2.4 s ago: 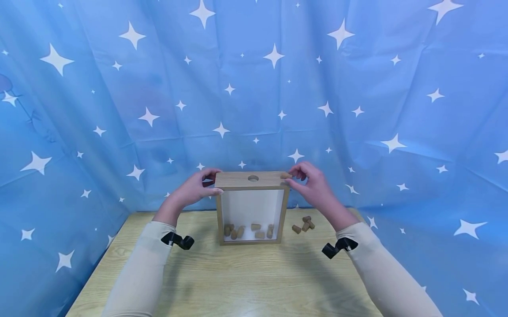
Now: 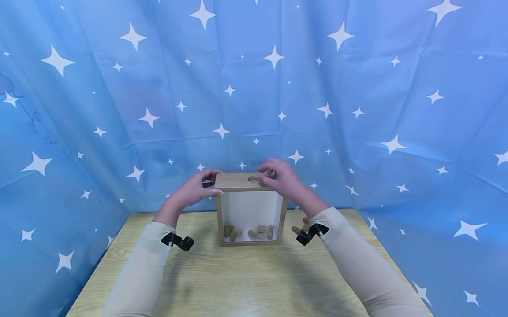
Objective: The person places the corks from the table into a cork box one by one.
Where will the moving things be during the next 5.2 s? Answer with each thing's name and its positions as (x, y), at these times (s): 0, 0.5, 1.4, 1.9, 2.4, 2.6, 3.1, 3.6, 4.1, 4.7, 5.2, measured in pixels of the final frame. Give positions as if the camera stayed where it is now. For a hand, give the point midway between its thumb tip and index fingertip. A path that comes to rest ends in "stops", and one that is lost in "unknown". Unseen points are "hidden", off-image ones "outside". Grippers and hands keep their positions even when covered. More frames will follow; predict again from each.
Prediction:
right hand: (264, 175) (281, 177) (308, 197) (307, 212) (304, 222) (302, 226) stops

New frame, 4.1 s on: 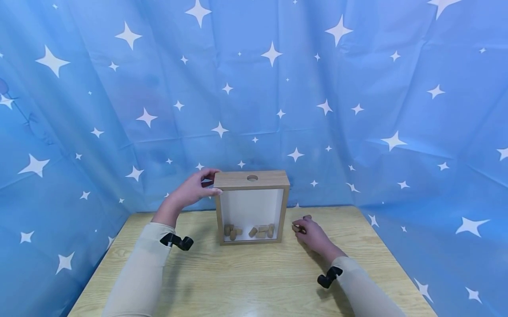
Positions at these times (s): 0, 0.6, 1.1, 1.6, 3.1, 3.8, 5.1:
tan wine cork: (296, 229) (295, 228) (296, 225) (297, 220) (305, 191) (297, 177) (269, 172)
right hand: (301, 229) (300, 228) (300, 226) (300, 221) (311, 194) (306, 181) (277, 171)

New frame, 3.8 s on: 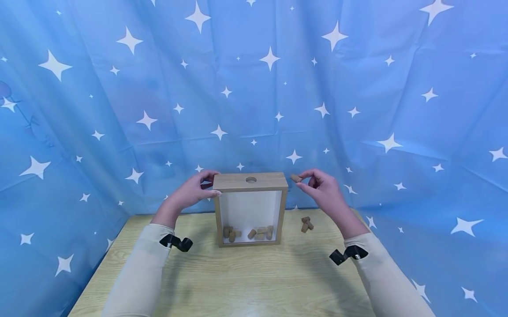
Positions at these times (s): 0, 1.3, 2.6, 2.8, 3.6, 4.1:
tan wine cork: (295, 178) (268, 174) (252, 222) (250, 229) stops
right hand: (303, 182) (275, 172) (259, 176) (262, 177) (296, 182) (314, 196)

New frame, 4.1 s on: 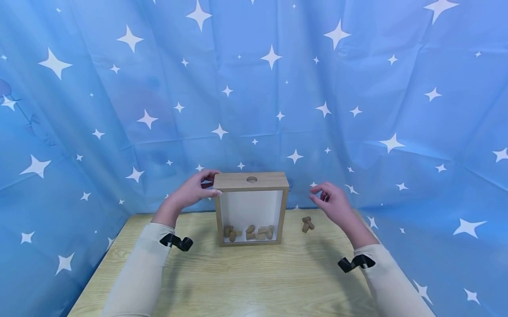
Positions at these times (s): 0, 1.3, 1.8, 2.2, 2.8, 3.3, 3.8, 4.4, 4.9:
tan wine cork: (306, 227) (306, 227) (306, 227) (305, 227) (306, 225) (307, 223) (308, 215) (307, 206) (304, 197)
right hand: (316, 196) (310, 226) (309, 226) (309, 230) (310, 227) (311, 224) (312, 218) (310, 205) (308, 198)

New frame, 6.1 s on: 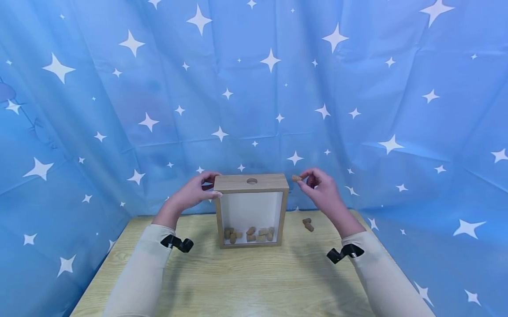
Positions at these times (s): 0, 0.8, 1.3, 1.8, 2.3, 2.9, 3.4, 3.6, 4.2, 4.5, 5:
tan wine cork: (297, 179) (273, 175) (261, 176) (254, 177) (247, 201) (239, 230) stops
right hand: (305, 181) (281, 173) (267, 173) (260, 175) (262, 176) (286, 179) (305, 189) (311, 196) (317, 214) (315, 223) (314, 227)

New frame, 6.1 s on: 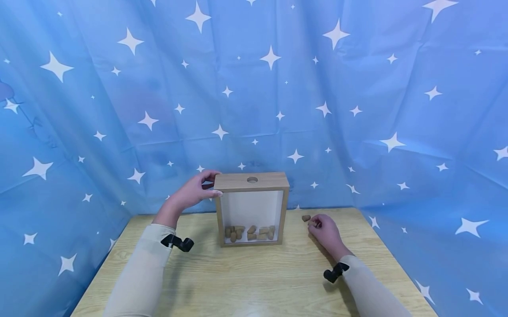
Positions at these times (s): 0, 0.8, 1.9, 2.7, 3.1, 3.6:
tan wine cork: (312, 224) (311, 212) (298, 174) (265, 172) (257, 175) (253, 179)
right hand: (317, 224) (314, 212) (302, 173) (273, 171) (265, 174) (260, 176)

